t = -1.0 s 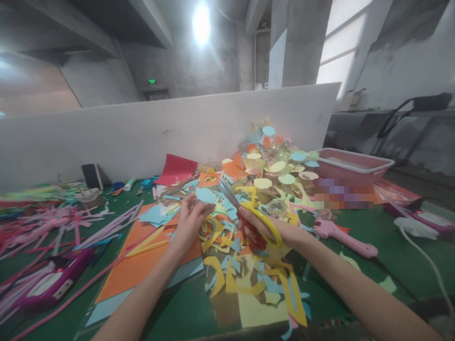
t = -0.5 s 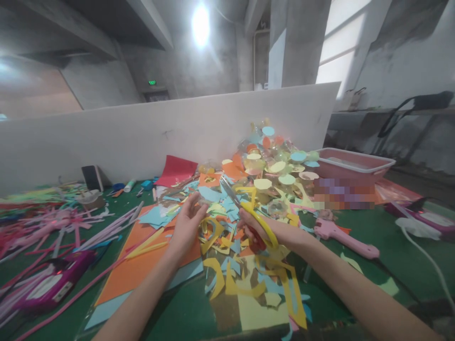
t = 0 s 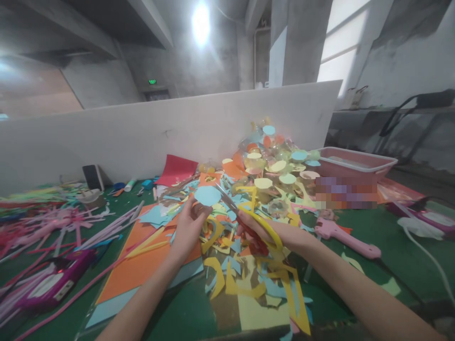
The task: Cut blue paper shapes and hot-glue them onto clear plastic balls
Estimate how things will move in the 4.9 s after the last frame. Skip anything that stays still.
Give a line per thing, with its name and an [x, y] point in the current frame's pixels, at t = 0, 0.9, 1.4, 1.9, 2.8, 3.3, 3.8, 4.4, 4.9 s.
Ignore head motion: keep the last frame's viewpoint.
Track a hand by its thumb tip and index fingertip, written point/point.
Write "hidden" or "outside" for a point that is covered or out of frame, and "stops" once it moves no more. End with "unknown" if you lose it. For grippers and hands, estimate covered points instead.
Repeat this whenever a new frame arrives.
yellow and red scissors: [247, 221] [246, 219] [246, 223] [247, 218] [243, 220] [244, 225] [244, 229] [243, 228] [248, 211]
left hand: [212, 207]/[207, 199] [209, 207]/[196, 197] [211, 211]/[197, 199] [208, 209]/[192, 200] [210, 211]/[198, 203] stops
right hand: [239, 215]/[241, 243] [234, 219]/[242, 238] [235, 213]/[247, 239] [237, 210]/[244, 237] [232, 220]/[252, 239] [232, 225]/[241, 245] [235, 216]/[247, 250] [231, 214]/[247, 248] [239, 202]/[241, 227]

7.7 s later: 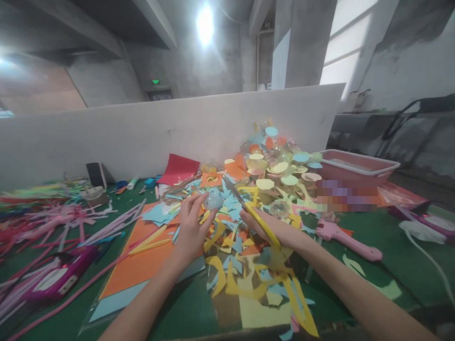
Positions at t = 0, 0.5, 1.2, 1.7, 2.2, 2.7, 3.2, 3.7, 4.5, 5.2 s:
left hand: [213, 211]/[208, 195] [212, 210]/[211, 193] [213, 210]/[213, 194] [213, 211]/[216, 195] [212, 211]/[216, 195] [213, 209]/[213, 196] [215, 210]/[212, 198] [215, 211]/[215, 196] [214, 212]/[218, 199] [214, 213]/[219, 205]
right hand: [237, 217]/[252, 226] [235, 222]/[250, 232] [237, 216]/[255, 225] [235, 223]/[252, 231] [235, 224]/[252, 233] [234, 225]/[253, 235] [234, 219]/[260, 234] [237, 226]/[248, 230] [237, 216]/[258, 229] [234, 226]/[248, 231]

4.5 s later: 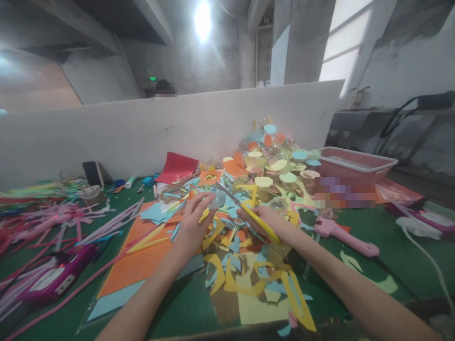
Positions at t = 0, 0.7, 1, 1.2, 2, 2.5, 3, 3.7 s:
left hand: [213, 210]/[217, 197] [212, 211]/[218, 202] [212, 211]/[218, 204] [211, 211]/[218, 204] [209, 210]/[216, 203] [212, 211]/[216, 208] [213, 210]/[213, 200] [210, 211]/[216, 204]
right hand: [235, 214]/[256, 226] [233, 224]/[246, 229] [233, 223]/[248, 230] [233, 222]/[249, 232] [231, 221]/[258, 235] [234, 218]/[249, 224] unknown

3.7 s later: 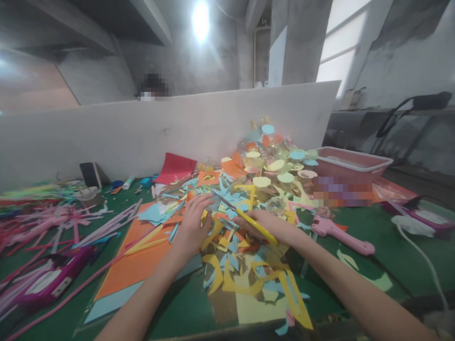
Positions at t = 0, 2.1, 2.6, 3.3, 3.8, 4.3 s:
right hand: [232, 222]/[253, 231] [235, 217]/[259, 225] [233, 219]/[258, 227] [234, 219]/[259, 227] [234, 218]/[259, 226] [237, 210]/[258, 223]

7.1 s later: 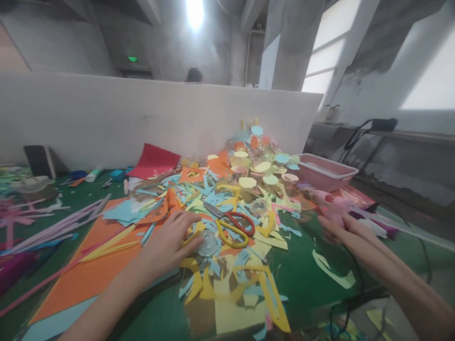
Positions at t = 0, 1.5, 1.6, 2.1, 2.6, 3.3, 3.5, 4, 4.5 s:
left hand: [201, 235]/[201, 224] [212, 254]/[209, 243] stops

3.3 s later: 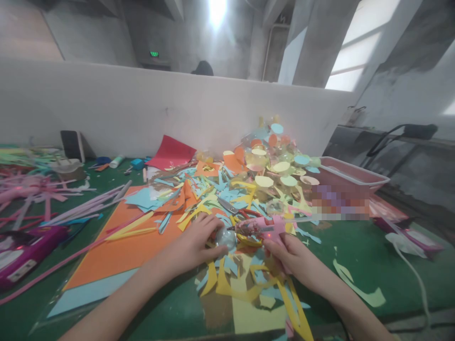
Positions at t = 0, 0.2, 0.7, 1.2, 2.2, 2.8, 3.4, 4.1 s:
right hand: [262, 239]/[271, 256] [262, 240]/[270, 256] [265, 239]/[279, 261] [266, 244]/[272, 261] [267, 245]/[276, 263] [265, 246]/[272, 265] [265, 245]/[274, 264] [261, 240]/[269, 259]

